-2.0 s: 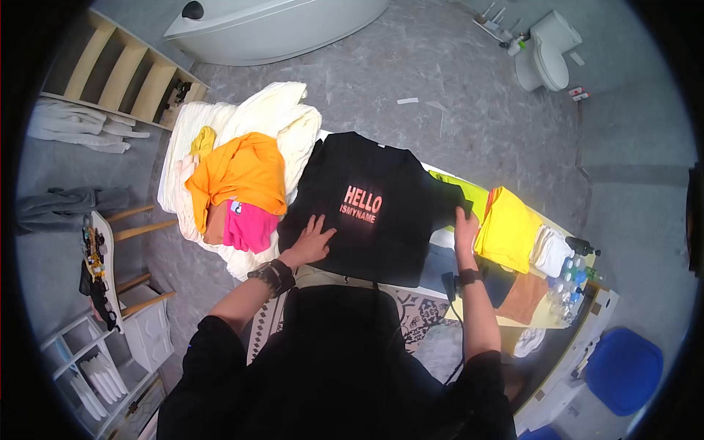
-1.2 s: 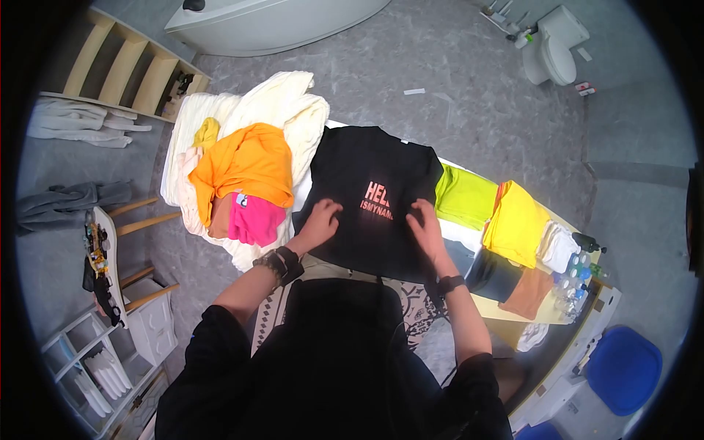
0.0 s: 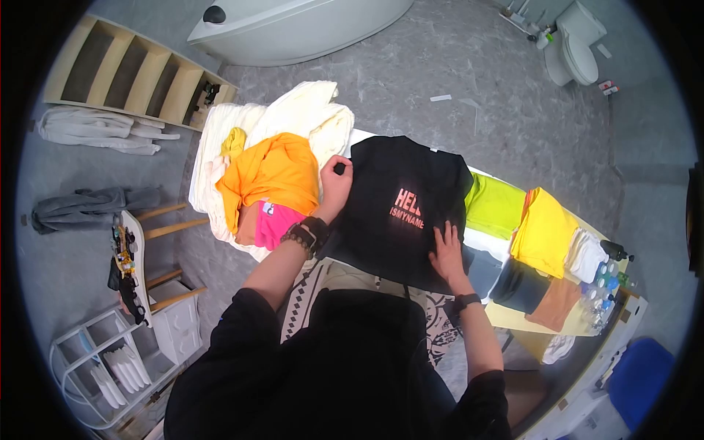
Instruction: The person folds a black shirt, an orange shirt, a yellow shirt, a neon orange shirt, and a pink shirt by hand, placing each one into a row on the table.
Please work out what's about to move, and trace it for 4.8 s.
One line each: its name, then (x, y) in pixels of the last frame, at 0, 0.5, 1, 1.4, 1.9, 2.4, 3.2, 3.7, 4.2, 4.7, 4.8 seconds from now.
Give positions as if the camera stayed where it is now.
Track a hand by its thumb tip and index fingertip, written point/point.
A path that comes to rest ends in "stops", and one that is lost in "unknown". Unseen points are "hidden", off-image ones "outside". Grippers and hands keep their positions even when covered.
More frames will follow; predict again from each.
black printed T-shirt: (403, 209) (411, 213) (410, 213) (412, 212) (401, 222) (400, 235) (396, 226) (404, 218) (415, 221) (415, 210) (413, 210)
left hand: (354, 166)/(352, 166) (383, 217)/(395, 197) (361, 240)/(371, 225) unknown
right hand: (433, 254)/(437, 227) (432, 254)/(437, 229) (432, 258)/(438, 239) (446, 269)/(452, 252) (432, 306)/(431, 295) (454, 325)/(460, 323) (434, 275)/(438, 257) (431, 222)/(436, 207) (487, 214)/(482, 213) (493, 202)/(489, 209) (487, 196)/(483, 204)

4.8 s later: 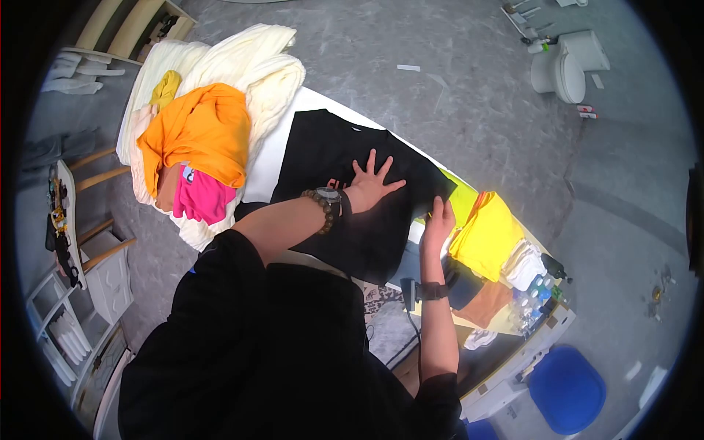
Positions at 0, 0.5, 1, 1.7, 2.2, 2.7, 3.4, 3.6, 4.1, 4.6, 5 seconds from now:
black printed T-shirt: (352, 192) (342, 186) (334, 188) (336, 188) (337, 185) (338, 185) (340, 185) (346, 185) (339, 185) (340, 183) (336, 191)
left hand: (371, 194)/(403, 183) (371, 185)/(378, 178) (311, 178)/(307, 159) (303, 173)/(308, 155) (272, 149)/(268, 155) (283, 148)/(263, 137) (280, 138)/(275, 132) (304, 144)/(303, 137) (308, 176)/(320, 151) (307, 176)/(314, 154) (271, 227)/(278, 194)
right hand: (440, 197)/(434, 204) (377, 207)/(391, 188) (341, 215)/(342, 193) (334, 209)/(336, 185) (296, 176)/(290, 152) (291, 180)/(281, 148) (295, 175)/(293, 140) (305, 179)/(307, 151) (372, 168)/(389, 147) (373, 188)/(391, 171) (378, 247)/(390, 230)

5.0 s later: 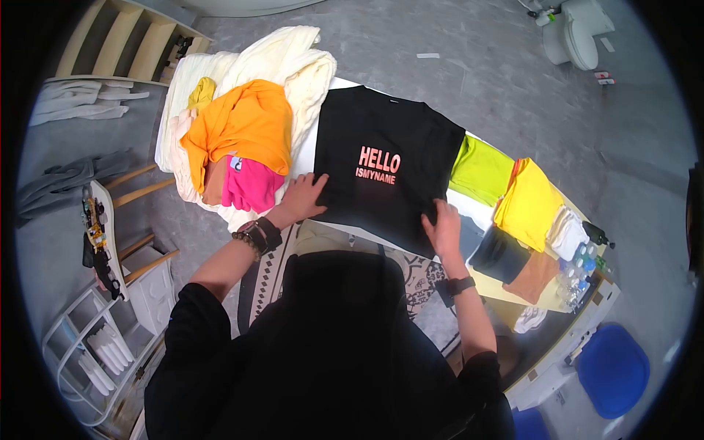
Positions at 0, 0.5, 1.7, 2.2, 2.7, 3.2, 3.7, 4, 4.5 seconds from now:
black printed T-shirt: (381, 167) (381, 172) (373, 192) (375, 177) (378, 174) (377, 192) stops
left hand: (321, 209)/(325, 177) (312, 218)/(317, 195) (292, 186)/(292, 183) (332, 199)/(343, 188) (316, 222)/(326, 200) (322, 173)/(331, 157) (320, 148)/(324, 130) (307, 149)/(307, 143) (310, 136)/(315, 122)
right hand: (426, 218)/(436, 200) (434, 246)/(440, 240) (463, 234)/(472, 226) (458, 209)/(468, 197) (442, 232)/(446, 237) (459, 221)/(463, 220) (455, 194)/(463, 201) (462, 203)/(464, 206) (472, 192)/(481, 183)

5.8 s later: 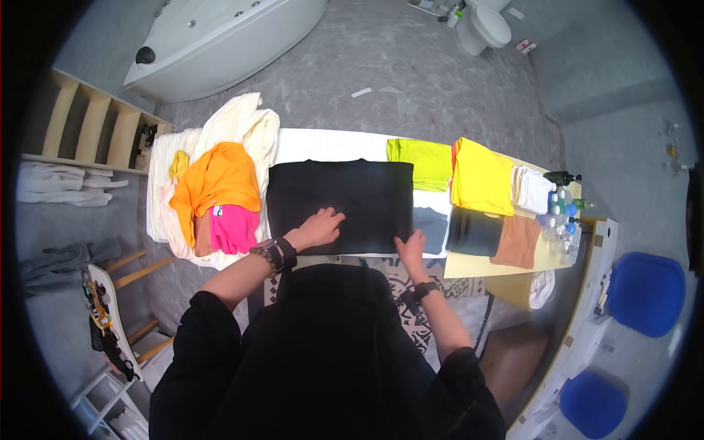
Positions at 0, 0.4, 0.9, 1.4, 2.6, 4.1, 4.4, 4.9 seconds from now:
black printed T-shirt: (341, 206) (334, 205) (313, 211) (310, 212) (312, 209) (311, 211) (312, 198) (339, 165)
left hand: (336, 232)/(341, 219) (367, 205)/(355, 189) (341, 201)/(336, 175) (320, 187)/(304, 164) (301, 187)/(306, 179) (312, 160)/(315, 168) (303, 140)/(309, 145) (266, 107)/(276, 112)
right hand: (398, 237)/(414, 231) (382, 232)/(390, 218) (341, 247)/(338, 228) (343, 253)/(337, 237) (336, 254)/(330, 239) (364, 244)/(374, 247) (383, 233)/(392, 235) (426, 176)/(436, 173)

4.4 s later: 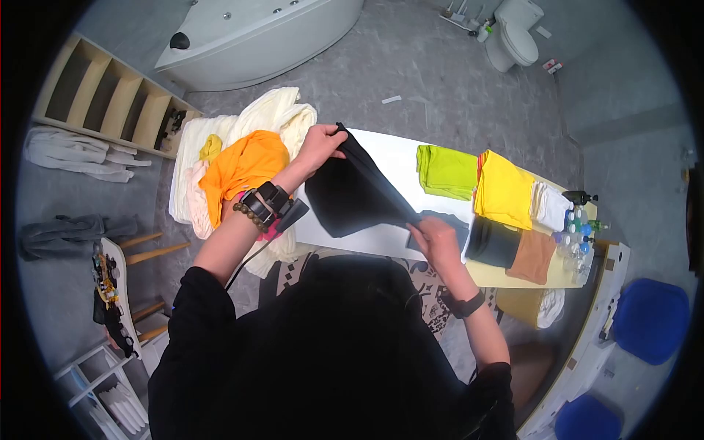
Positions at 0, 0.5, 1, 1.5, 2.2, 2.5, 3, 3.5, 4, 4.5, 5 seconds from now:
black printed T-shirt: (350, 189) (385, 157) (384, 111) (366, 159) (335, 245) (332, 245) (347, 227) (365, 206) (409, 204) (389, 198) (378, 185)
left hand: (346, 134)/(350, 139) (319, 97)/(329, 102) (327, 50)/(338, 58) (294, 151)/(294, 140) (284, 267)/(294, 263) (285, 255)/(295, 253) (290, 217)/(297, 207) (336, 118)/(346, 107) (395, 169)/(396, 157) (336, 207)/(329, 203) (358, 219)/(359, 210)
right hand: (414, 229)/(423, 232) (463, 175)/(473, 173) (495, 119)/(499, 109) (472, 207)/(467, 194) (390, 297)/(387, 287) (398, 279)/(396, 271) (418, 250)/(418, 240) (406, 263)/(414, 252) (468, 237)/(474, 245) (417, 222)/(419, 216) (358, 192)/(366, 187)

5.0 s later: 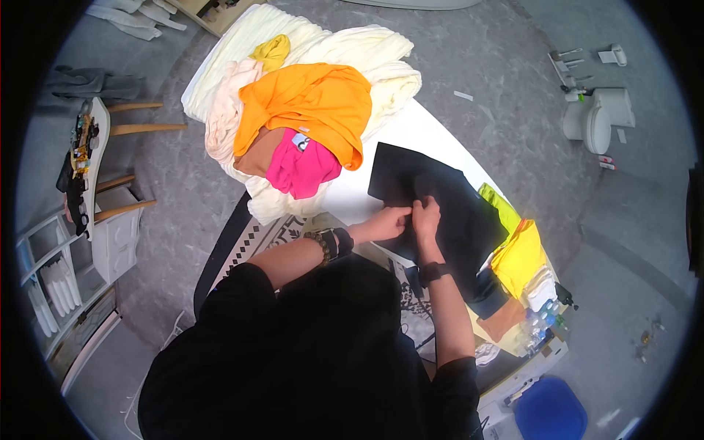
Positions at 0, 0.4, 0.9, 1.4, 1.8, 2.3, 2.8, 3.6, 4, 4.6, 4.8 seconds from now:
black printed T-shirt: (442, 207) (439, 211) (455, 227) (454, 225) (451, 226) (450, 225) (447, 225) (452, 230) stops
left hand: (405, 228)/(410, 219) (385, 181)/(370, 162) (426, 216)/(433, 200) (408, 203)/(415, 188) (409, 173)/(413, 181) (420, 182)/(418, 184) (420, 183)/(421, 183) (423, 165)/(418, 170) (391, 195)/(377, 180) (394, 221)/(391, 215) (390, 220)/(392, 215)
right hand: (419, 199)/(426, 196) (440, 223)/(441, 220) (446, 232)/(443, 244) (446, 227)/(443, 242) (414, 216)/(419, 202) (457, 248)/(460, 241) (491, 247)/(495, 246) (503, 252)/(501, 259) (478, 274)/(485, 272) (463, 287)/(461, 289) (477, 292)/(476, 288)

